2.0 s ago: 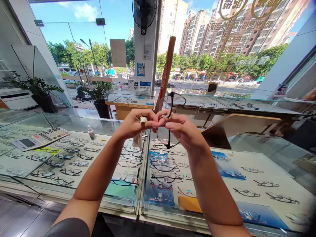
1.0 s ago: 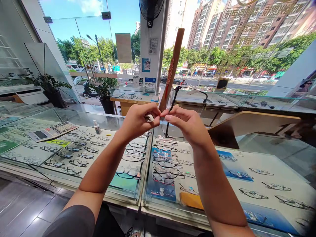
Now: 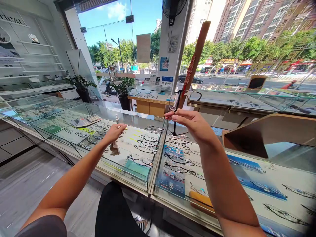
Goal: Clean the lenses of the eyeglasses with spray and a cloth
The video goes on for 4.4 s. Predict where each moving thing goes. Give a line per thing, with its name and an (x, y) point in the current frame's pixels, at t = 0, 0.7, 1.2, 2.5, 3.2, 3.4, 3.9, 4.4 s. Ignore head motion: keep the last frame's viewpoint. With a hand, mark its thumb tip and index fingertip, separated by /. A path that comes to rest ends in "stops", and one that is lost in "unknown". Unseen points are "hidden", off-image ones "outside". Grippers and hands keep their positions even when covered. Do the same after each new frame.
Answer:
black-framed eyeglasses: (176, 112) (185, 111) (192, 110) (178, 134) (173, 137) (176, 135) (183, 129) (184, 130)
beige cleaning cloth: (115, 145) (120, 140) stops
small spray bottle: (118, 120) (118, 120) (118, 118) (159, 129) (162, 129) (162, 131) (149, 118) (130, 115)
left hand: (128, 126)/(122, 132) (119, 120)/(118, 119) (126, 116)/(124, 115) (159, 123)/(159, 136) (165, 126)/(160, 135) (166, 128)/(160, 137) (150, 115)/(149, 122) (131, 118)/(130, 116)
right hand: (171, 116)/(166, 117) (179, 114)/(174, 116) (184, 113)/(178, 116) (175, 134)/(170, 139) (169, 136)/(165, 142) (172, 133)/(167, 139) (179, 128)/(173, 132) (180, 128)/(176, 132)

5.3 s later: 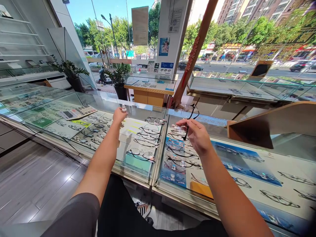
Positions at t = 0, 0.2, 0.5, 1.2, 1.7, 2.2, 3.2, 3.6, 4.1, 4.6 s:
black-framed eyeglasses: (190, 121) (190, 121) (189, 121) (189, 121) (188, 117) (214, 88) (210, 88) (208, 88) (209, 87) (206, 84)
beige cleaning cloth: (122, 144) (122, 144) (121, 140) (117, 132) (122, 116) (203, 112) (189, 109) (189, 117) (185, 119) (187, 104)
right hand: (186, 119)/(179, 124) (186, 120)/(180, 123) (185, 120)/(180, 124) (187, 119)/(180, 122) (185, 116)/(177, 120) (211, 83)/(196, 91) (206, 85)/(193, 93) (204, 87)/(190, 90) (208, 86)/(191, 90) (198, 89)/(190, 84)

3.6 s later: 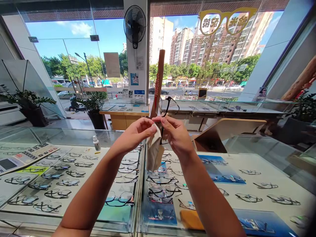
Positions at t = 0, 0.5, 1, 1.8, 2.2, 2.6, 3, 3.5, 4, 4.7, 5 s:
black-framed eyeglasses: (164, 118) (164, 118) (162, 116) (163, 122) (163, 124) (162, 123) (156, 114) (157, 116) (159, 119) stops
beige cleaning cloth: (154, 146) (152, 147) (149, 134) (149, 143) (149, 144) (146, 146) (147, 137) (146, 135) (146, 135) (151, 127) (148, 140)
left hand: (159, 127)/(154, 127) (163, 131)/(163, 131) (159, 122)/(159, 120) (161, 128)/(163, 124) (160, 130)/(164, 128) (158, 129)/(162, 126) (152, 119)/(153, 123) (157, 127)/(155, 125) (157, 129)/(153, 128) (160, 127)/(149, 132) (155, 122)/(152, 133)
right hand: (161, 119)/(153, 120) (162, 118)/(153, 120) (157, 120)/(151, 117) (157, 130)/(152, 123) (156, 134)/(151, 126) (155, 135)/(150, 124) (156, 126)/(155, 121) (159, 122)/(157, 124) (157, 121)/(155, 121) (156, 122)/(157, 123) (159, 120)/(158, 122)

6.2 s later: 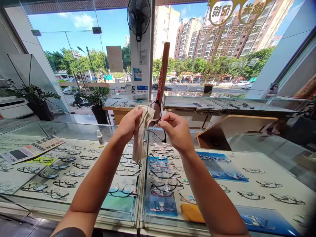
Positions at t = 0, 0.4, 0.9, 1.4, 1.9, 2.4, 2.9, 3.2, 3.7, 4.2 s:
black-framed eyeglasses: (157, 121) (160, 120) (156, 122) (155, 121) (156, 123) (156, 128) (159, 126) (158, 128) (158, 127) (160, 126)
beige cleaning cloth: (142, 130) (144, 128) (145, 128) (143, 129) (145, 130) (147, 137) (148, 132) (146, 139) (149, 134) (147, 132)
left hand: (146, 108)/(144, 114) (147, 108)/(146, 117) (157, 122)/(152, 117) (149, 114)/(148, 117) (154, 124)/(150, 117) (147, 107)/(148, 117) (158, 122)/(152, 118) (149, 109)/(149, 119) (159, 121)/(153, 119) (155, 125)/(154, 119)
right hand: (159, 122)/(161, 126) (161, 121)/(163, 125) (153, 125)/(158, 129) (153, 122)/(153, 125) (153, 121)/(154, 128) (149, 127)/(149, 133) (156, 124)/(155, 130) (153, 125)/(154, 132) (156, 128)/(155, 130) (158, 126)/(158, 132)

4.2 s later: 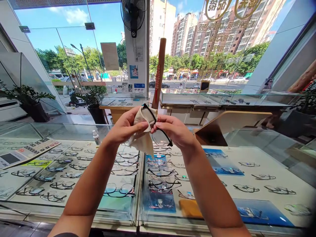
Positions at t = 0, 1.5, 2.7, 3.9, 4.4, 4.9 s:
black-framed eyeglasses: (156, 125) (165, 127) (152, 102) (157, 101) (158, 100) (155, 102)
beige cleaning cloth: (142, 132) (140, 122) (126, 115) (131, 116) (132, 118) (130, 123)
left hand: (150, 123)/(150, 118) (156, 134)/(154, 108) (145, 113)/(129, 96) (148, 111)/(137, 98) (150, 112)/(140, 101) (147, 110)/(135, 99)
right hand: (154, 125)/(153, 130) (164, 125)/(169, 131) (167, 112)/(175, 96) (170, 109)/(177, 91) (170, 109)/(178, 90) (169, 110)/(176, 95)

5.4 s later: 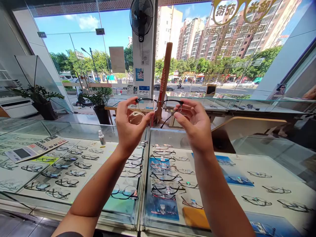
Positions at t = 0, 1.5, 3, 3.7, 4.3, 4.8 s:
right hand: (174, 114)/(180, 102) (173, 114)/(178, 102) (170, 116)/(178, 98) (172, 114)/(177, 99) (182, 107)/(179, 101) (187, 107)/(185, 106)

